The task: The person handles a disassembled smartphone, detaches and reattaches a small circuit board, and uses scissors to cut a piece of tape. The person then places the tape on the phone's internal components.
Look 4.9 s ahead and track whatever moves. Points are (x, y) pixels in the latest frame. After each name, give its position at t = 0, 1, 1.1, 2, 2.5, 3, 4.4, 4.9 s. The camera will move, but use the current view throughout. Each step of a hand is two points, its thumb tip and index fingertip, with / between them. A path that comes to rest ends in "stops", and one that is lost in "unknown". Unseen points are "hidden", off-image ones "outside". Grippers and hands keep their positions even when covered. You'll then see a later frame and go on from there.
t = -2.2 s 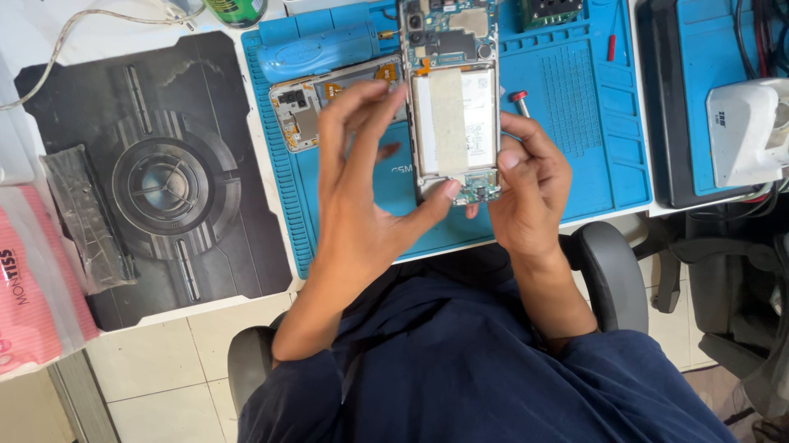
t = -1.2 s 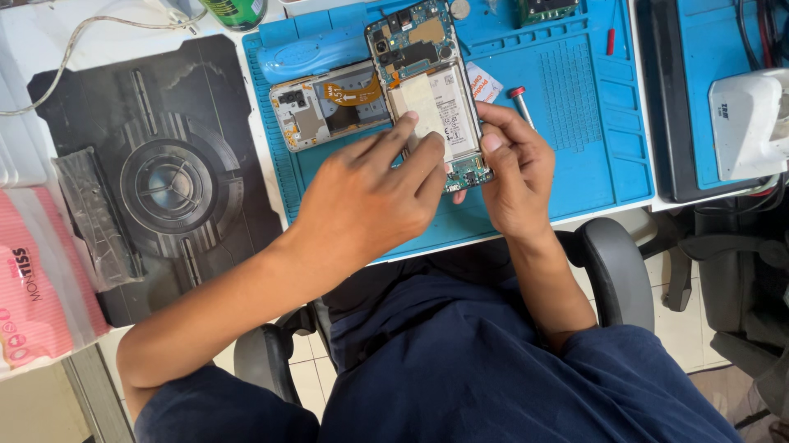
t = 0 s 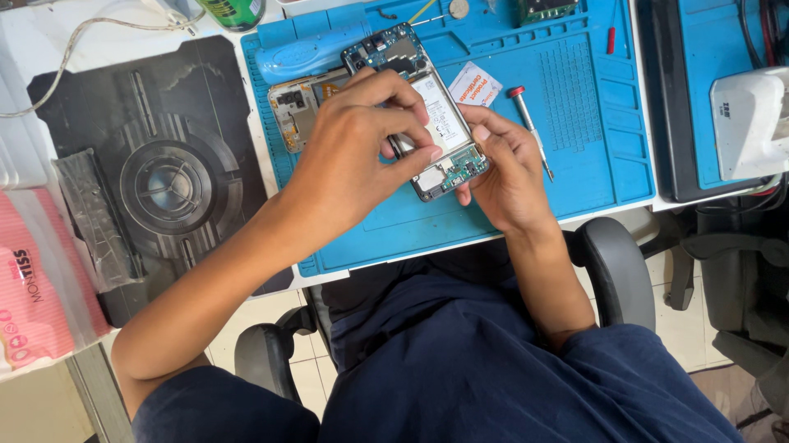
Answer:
opened smartphone with exposed battery: (417, 111) (410, 109) (412, 106) (409, 107) (412, 104) (421, 88) (406, 83) (406, 71)
left hand: (432, 153)/(432, 145) (435, 153)/(424, 141) (444, 166)/(432, 151) (425, 197)/(423, 185) (432, 194)/(428, 182) (421, 182)/(425, 169) (436, 140)/(395, 70) (430, 129)/(391, 54)
right hand: (481, 125)/(448, 113) (471, 130)/(436, 117) (470, 130)/(436, 116) (477, 134)/(438, 119) (481, 132)/(446, 112) (487, 131)/(460, 99) (478, 146)/(484, 106) (437, 158)/(446, 142)

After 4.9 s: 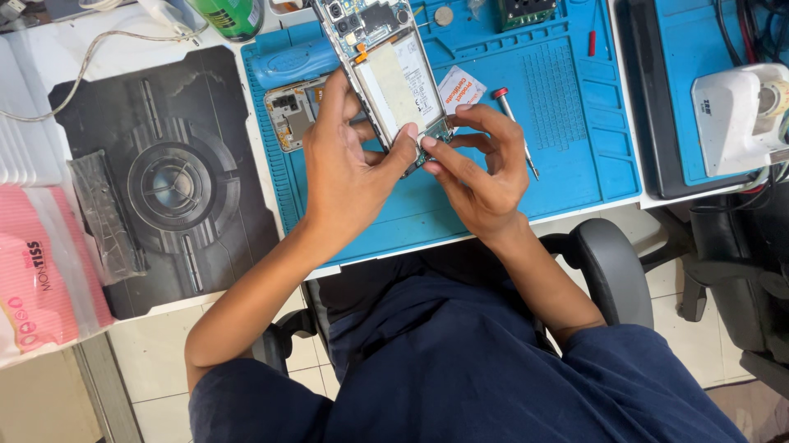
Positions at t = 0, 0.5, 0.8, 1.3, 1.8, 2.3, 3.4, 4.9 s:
opened smartphone with exposed battery: (386, 74) (390, 75) (390, 76) (390, 78) (368, 70) (369, 69) (383, 77) (386, 75)
left hand: (410, 127)/(369, 58) (409, 127)/(370, 54) (409, 127)/(370, 53) (409, 129)/(370, 53) (408, 120)/(360, 84) (409, 123)/(361, 88) (399, 134)/(365, 68) (393, 130)/(369, 53)
right hand: (422, 158)/(426, 140) (418, 161)/(424, 139) (418, 162)/(424, 141) (417, 167)/(424, 140) (412, 172)/(418, 129) (414, 171)/(421, 130) (431, 167)/(418, 143) outside

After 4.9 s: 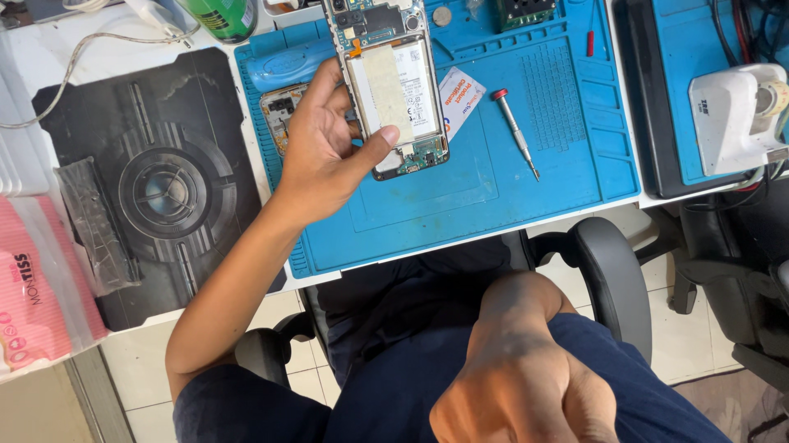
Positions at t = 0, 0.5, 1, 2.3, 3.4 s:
opened smartphone with exposed battery: (388, 76) (390, 79) (392, 85) (381, 172) (370, 185)
left hand: (395, 132)/(372, 54) (396, 132)/(374, 52) (397, 138)/(380, 59) (374, 205)/(368, 204) (373, 219)/(351, 139)
right hand: outside (636, 428)/outside (539, 151)/(533, 148) (419, 176)/(406, 156) (396, 156)/(377, 148)

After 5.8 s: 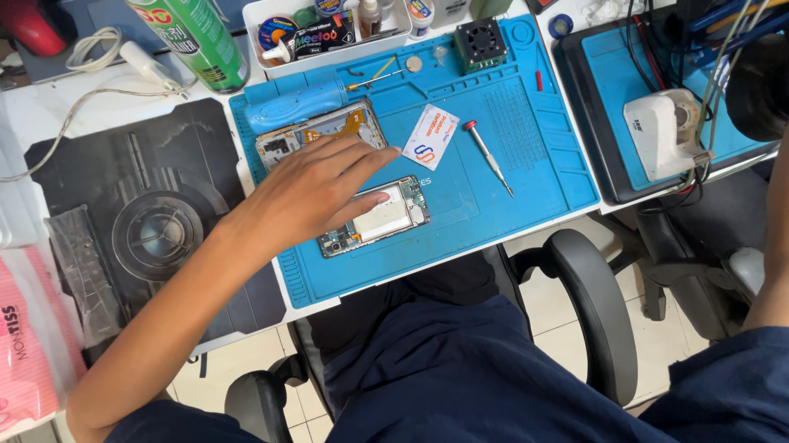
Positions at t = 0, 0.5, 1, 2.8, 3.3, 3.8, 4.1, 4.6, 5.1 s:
roll of masking tape: hidden hidden (581, 15) (322, 92) (315, 87) (322, 91) (313, 91) (296, 76) (311, 85)
left hand: (382, 201)/(393, 153) (386, 197)/(393, 152) (415, 177)/(407, 105) (268, 86)/(303, 36) (260, 82)/(300, 35) (269, 82)/(305, 33) (264, 85)/(295, 33) (221, 82)/(277, 19) (196, 55)/(302, 5)

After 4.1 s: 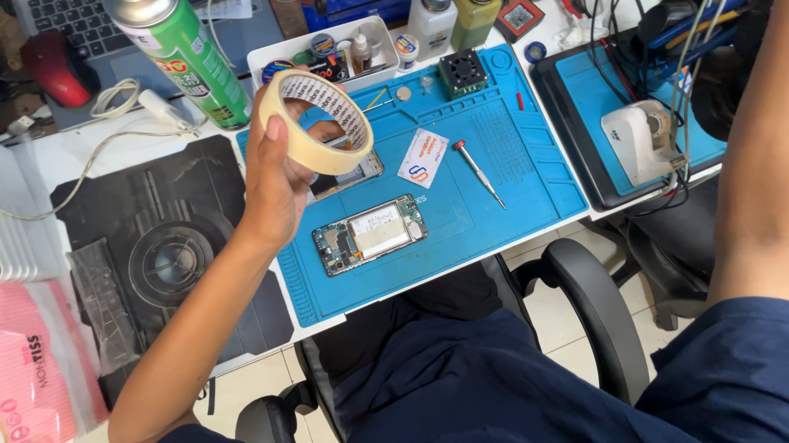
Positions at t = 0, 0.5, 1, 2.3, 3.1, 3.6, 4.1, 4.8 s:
roll of masking tape: (317, 122) (301, 109) (315, 117) (345, 149) (347, 188) (357, 183) (360, 172) (364, 182)
left hand: (274, 117)/(301, 74) (238, 116)/(285, 64) (218, 94)/(307, 52) (388, 195)/(357, 118) (385, 207)/(345, 154) (398, 225)/(348, 122) (395, 209)/(371, 116) (382, 239)/(367, 123)
right hand: (593, 47)/outside (480, 81)/(475, 29) (369, 152)/(358, 93) (383, 110)/(384, 110) (395, 145)/(383, 138) (384, 105)/(381, 107) (383, 92)/(370, 60) unknown

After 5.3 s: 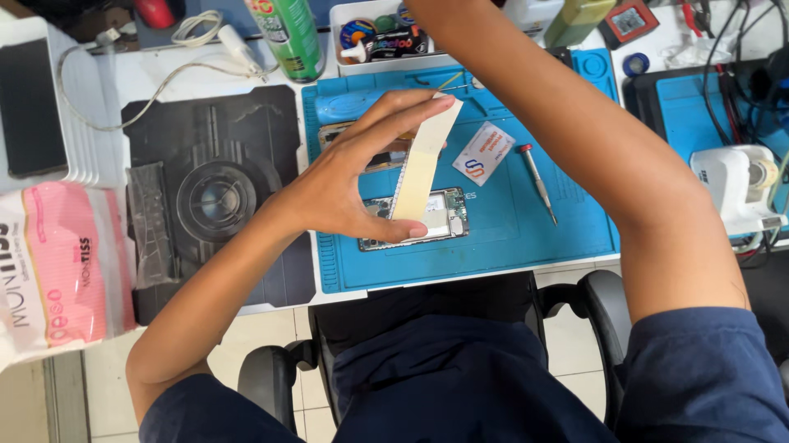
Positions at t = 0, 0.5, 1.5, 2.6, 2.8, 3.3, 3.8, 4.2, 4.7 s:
roll of masking tape: (417, 175) (401, 177) (435, 210) (426, 209) (426, 207) (429, 203) (439, 207) stops
black-handled scissors: hidden hidden (548, 206) (559, 181) (558, 184) (553, 198) (564, 206) (551, 204) (542, 206)
left hand: (418, 236)/(439, 110) (405, 238)/(424, 106) (420, 280)/(470, 146) (415, 273)/(432, 152) (418, 269)/(424, 174) (417, 272)/(452, 140) (424, 278)/(469, 146) (424, 282)/(468, 145) (422, 278)/(463, 144)

